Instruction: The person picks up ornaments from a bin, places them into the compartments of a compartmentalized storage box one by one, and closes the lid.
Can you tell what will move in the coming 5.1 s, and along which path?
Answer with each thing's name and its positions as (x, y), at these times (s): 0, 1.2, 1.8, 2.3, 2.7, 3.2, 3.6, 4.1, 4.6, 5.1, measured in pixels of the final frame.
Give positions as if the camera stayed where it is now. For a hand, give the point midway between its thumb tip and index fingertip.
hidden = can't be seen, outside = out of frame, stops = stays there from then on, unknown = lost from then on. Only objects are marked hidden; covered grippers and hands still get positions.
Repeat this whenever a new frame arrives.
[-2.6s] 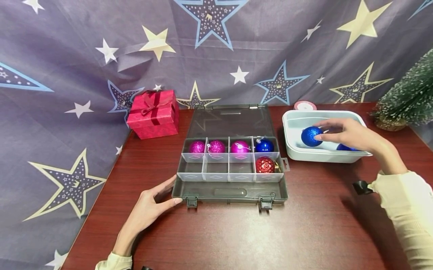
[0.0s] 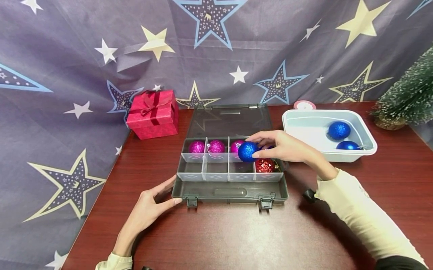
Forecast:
blue glitter ball ornament: (248, 151) (239, 166) stops
blue glitter ball ornament: (339, 130) (339, 130) (339, 130) (339, 130) (337, 130) (338, 130) (335, 132) (324, 133) (319, 134) (313, 131)
right hand: (246, 149) (261, 145) (306, 133) (324, 130) (331, 125) (333, 126) (330, 128) (321, 130) (315, 131) (309, 129)

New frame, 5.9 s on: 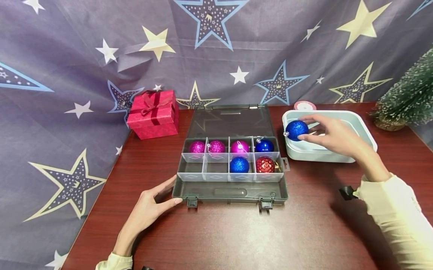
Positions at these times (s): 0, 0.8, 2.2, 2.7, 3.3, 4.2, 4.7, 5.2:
blue glitter ball ornament: (297, 130) (271, 137) (224, 152) (220, 154) (215, 165) stops
right hand: (295, 130) (267, 136) (221, 150) (216, 153) (217, 154) (258, 137) (294, 133) (323, 133)

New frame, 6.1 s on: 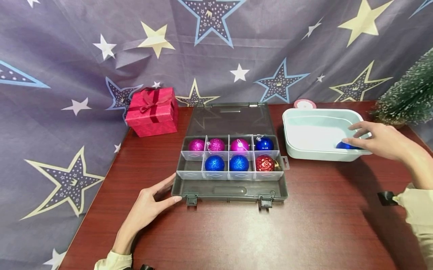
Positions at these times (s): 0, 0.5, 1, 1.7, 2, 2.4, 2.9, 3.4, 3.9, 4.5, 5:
smooth blue ball ornament: (347, 146) (346, 145) (343, 144) (330, 140) (323, 135) (315, 131) (301, 130) (283, 133) (263, 135) (239, 140) (221, 146)
right hand: (341, 134) (341, 134) (338, 136) (325, 138) (318, 133) (311, 130) (298, 129) (279, 132) (260, 134) (235, 139) (217, 144)

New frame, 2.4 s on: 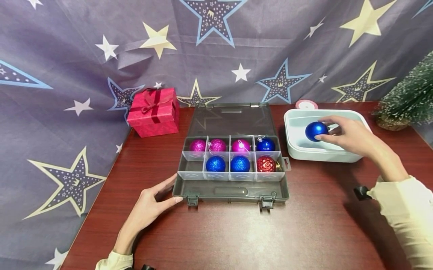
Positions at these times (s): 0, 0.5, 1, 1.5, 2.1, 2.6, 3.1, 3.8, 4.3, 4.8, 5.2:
smooth blue ball ornament: (317, 131) (303, 130) (284, 133) (264, 135) (240, 140) (222, 146) (207, 152) (193, 161) (195, 164) stops
left hand: (176, 185) (176, 185) (176, 185) (176, 185) (177, 185) (177, 185) (176, 185) (177, 185) (177, 185) (175, 179) (167, 143)
right hand: (312, 130) (299, 130) (280, 133) (261, 135) (236, 139) (218, 145) (202, 151) (190, 155) (201, 149) (235, 126) (257, 108)

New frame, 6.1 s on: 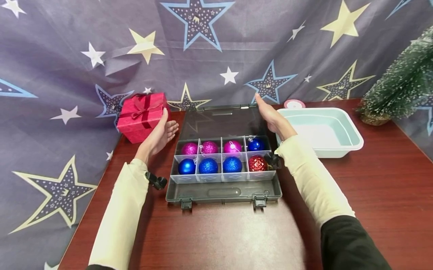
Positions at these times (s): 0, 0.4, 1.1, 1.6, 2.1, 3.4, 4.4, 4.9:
translucent gray storage box lid: (222, 121) (222, 121) (223, 120) (222, 111) (219, 104) (220, 148) (222, 166) (222, 167)
left hand: (168, 116) (169, 118) (168, 118) (163, 113) (157, 114) (157, 152) (167, 181) (168, 183)
right hand: (252, 100) (252, 102) (250, 102) (258, 92) (270, 91) (273, 146) (271, 179) (269, 182)

